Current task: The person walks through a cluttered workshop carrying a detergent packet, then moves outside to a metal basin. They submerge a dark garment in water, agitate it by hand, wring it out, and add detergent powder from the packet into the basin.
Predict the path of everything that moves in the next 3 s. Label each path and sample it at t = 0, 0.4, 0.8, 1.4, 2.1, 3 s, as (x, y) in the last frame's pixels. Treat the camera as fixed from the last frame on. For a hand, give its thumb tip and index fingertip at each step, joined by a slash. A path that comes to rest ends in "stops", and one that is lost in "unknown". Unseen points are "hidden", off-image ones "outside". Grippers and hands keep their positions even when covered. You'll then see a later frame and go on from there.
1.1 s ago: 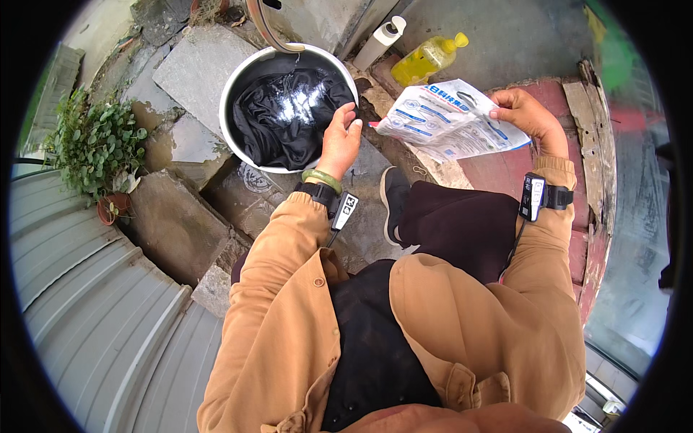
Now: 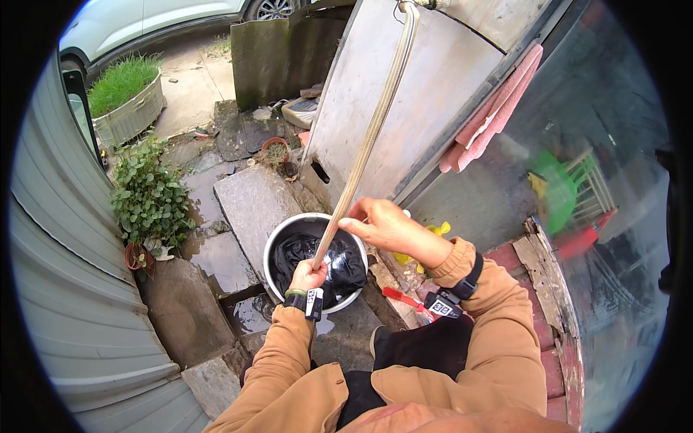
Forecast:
beige water hose: (374, 135) (366, 155) (377, 160) (389, 162) (341, 214) (345, 216)
left hand: (315, 257)/(316, 254) (311, 264)/(311, 260) (310, 270)/(310, 267) (319, 269)/(316, 267) (316, 263)/(316, 260) (320, 263)/(329, 259)
right hand: (343, 224)/(355, 219) (370, 31)/(374, 20) (382, 14)/(392, 6) (424, 38)/(420, 20) (319, 250)/(319, 251) (328, 241)/(327, 242)

